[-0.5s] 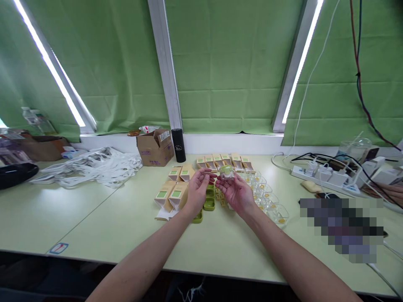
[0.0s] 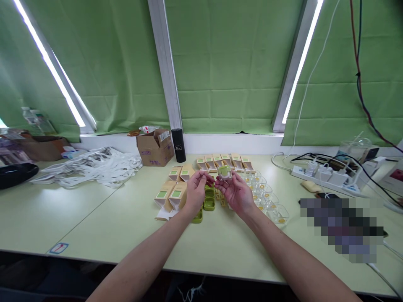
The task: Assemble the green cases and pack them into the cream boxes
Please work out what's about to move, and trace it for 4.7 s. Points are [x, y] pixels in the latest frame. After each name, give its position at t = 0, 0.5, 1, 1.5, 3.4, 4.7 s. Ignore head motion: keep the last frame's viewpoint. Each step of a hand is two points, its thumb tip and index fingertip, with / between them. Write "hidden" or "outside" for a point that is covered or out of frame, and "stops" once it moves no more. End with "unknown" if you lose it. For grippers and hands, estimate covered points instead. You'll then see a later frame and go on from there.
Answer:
green case lid with yellow ring: [224, 171] [220, 171] [213, 174] [223, 182] [225, 213] [225, 213]
clear plastic case base: [225, 176] [221, 177] [220, 177] hidden [225, 222] [225, 222]
cream box with green label: [200, 163] [200, 163] [200, 163] [200, 163] [200, 161] [230, 170]
left hand: [209, 173]/[210, 179] [216, 177]/[214, 169] [217, 182]/[214, 168] [225, 191]/[230, 172] [207, 173]/[205, 171] [218, 178]/[219, 162]
right hand: [231, 174]/[229, 172] [222, 178]/[228, 167] [222, 187]/[227, 167] [247, 168]/[254, 158] [236, 180]/[232, 171] [229, 178]/[233, 163]

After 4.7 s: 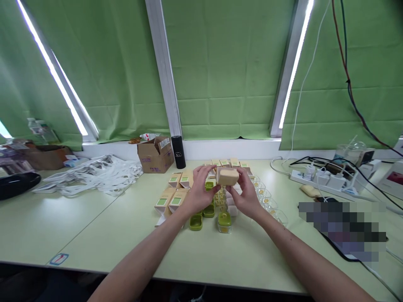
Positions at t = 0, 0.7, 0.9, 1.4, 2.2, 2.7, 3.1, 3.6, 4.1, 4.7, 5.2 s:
cream box with green label: [227, 176] [221, 191] [219, 192] [214, 174] [216, 176] [218, 180] [219, 181] [222, 181] [218, 180] stops
left hand: [217, 185]/[217, 169] [213, 192]/[213, 186] [218, 197]/[213, 182] [214, 186]/[205, 170] [218, 193]/[213, 177] [214, 189]/[213, 175] [215, 189]/[214, 176] [226, 207]/[216, 172] [215, 191]/[214, 174] stops
right hand: [227, 184]/[230, 170] [229, 195]/[225, 189] [226, 198]/[226, 180] [223, 199]/[221, 181] [226, 195]/[222, 179] [228, 190]/[223, 178] [226, 189]/[223, 179] [227, 186]/[226, 177] [227, 189]/[223, 179] [223, 194]/[221, 181] [224, 192]/[222, 181]

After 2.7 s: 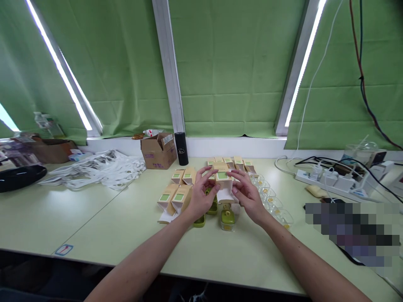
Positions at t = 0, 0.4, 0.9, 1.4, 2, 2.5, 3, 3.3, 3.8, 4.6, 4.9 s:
cream box with green label: [223, 177] [224, 178] [227, 178] [223, 177] [222, 175] [222, 175] [222, 176] [222, 176] [222, 170] [211, 175] [210, 175]
left hand: [219, 185]/[218, 172] [220, 186]/[219, 172] [231, 205]/[221, 169] [219, 187]/[219, 170] [219, 186]/[217, 171] [220, 188]/[217, 172] [222, 187]/[218, 174] [221, 186]/[217, 175] [219, 185]/[218, 171] [213, 178]/[204, 169] [211, 177]/[203, 168]
right hand: [233, 187]/[228, 175] [231, 187]/[228, 176] [232, 183]/[231, 174] [232, 186]/[228, 176] [228, 191]/[226, 178] [228, 189]/[227, 178] [229, 187]/[227, 179] [230, 187]/[226, 181] [228, 188]/[224, 179] [224, 202]/[215, 201] [224, 210]/[227, 206]

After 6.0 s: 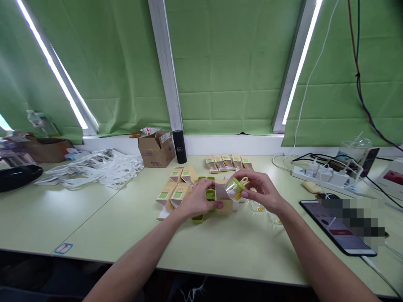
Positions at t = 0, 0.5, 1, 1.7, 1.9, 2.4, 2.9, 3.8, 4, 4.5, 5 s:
green case lid with yellow ring: [239, 185] [239, 186] [238, 186] [236, 184] [235, 184] [229, 187] [227, 195] [223, 206] stops
clear plastic case base: [232, 191] [233, 192] [232, 192] [231, 191] [230, 191] [225, 195] [225, 204] hidden hidden hidden hidden
cream box with green label: [222, 200] [225, 209] [225, 212] [226, 211] [225, 212] stops
left hand: [222, 206]/[217, 192] [225, 220]/[220, 197] [220, 224]/[221, 197] [222, 203]/[227, 201] [223, 197]/[225, 200] [217, 196]/[224, 190] [211, 201]/[223, 188] [211, 203]/[222, 186] [212, 203]/[223, 187] [212, 204]/[223, 186] [214, 199]/[223, 187]
right hand: [239, 193]/[233, 182] [239, 194]/[234, 184] [237, 195]/[232, 186] [236, 191]/[233, 183] [235, 190]/[232, 183] [228, 195]/[225, 184] [228, 203]/[229, 195] [228, 200]/[227, 207] [228, 200]/[228, 207] [228, 204]/[226, 211] [237, 185]/[232, 179]

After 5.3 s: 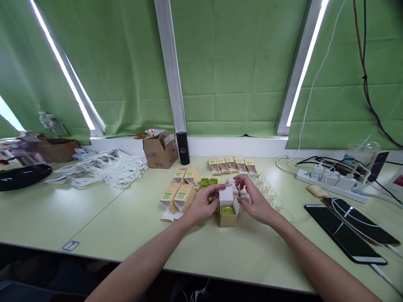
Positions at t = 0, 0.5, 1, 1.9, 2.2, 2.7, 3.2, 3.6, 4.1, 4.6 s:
left hand: [220, 201]/[226, 189] [223, 204]/[221, 196] [222, 204]/[219, 194] [219, 205]/[221, 207] [221, 210]/[222, 213] [219, 214]/[221, 216] [218, 200]/[222, 201] [219, 203]/[212, 212] [219, 201]/[217, 208] [218, 198]/[215, 207]
right hand: [240, 198]/[234, 181] [235, 203]/[232, 184] [233, 205]/[230, 188] [236, 211]/[235, 210] [236, 213]/[235, 215] [236, 215]/[236, 218] [233, 218]/[229, 205] [237, 217]/[228, 202] [234, 220]/[227, 197] [242, 200]/[234, 192]

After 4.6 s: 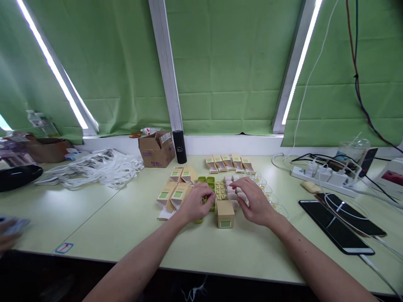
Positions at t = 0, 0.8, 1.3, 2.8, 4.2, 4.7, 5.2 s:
cream box with green label: [225, 214] [217, 182] [199, 156] [201, 158] stops
green case lid without ring: [198, 221] [198, 221] [198, 221] [198, 221] [222, 192] [232, 178] [234, 184]
left hand: [214, 196]/[211, 205] [220, 190]/[222, 174] [200, 160]/[202, 152] [202, 167]/[204, 163] [212, 198]/[219, 202] [230, 181]/[228, 182] [229, 185]/[229, 185]
right hand: [238, 198]/[231, 189] [246, 189]/[240, 180] [245, 189]/[238, 180] [241, 192]/[234, 185] [233, 197]/[229, 186] [234, 193]/[237, 174] [233, 191]/[235, 178]

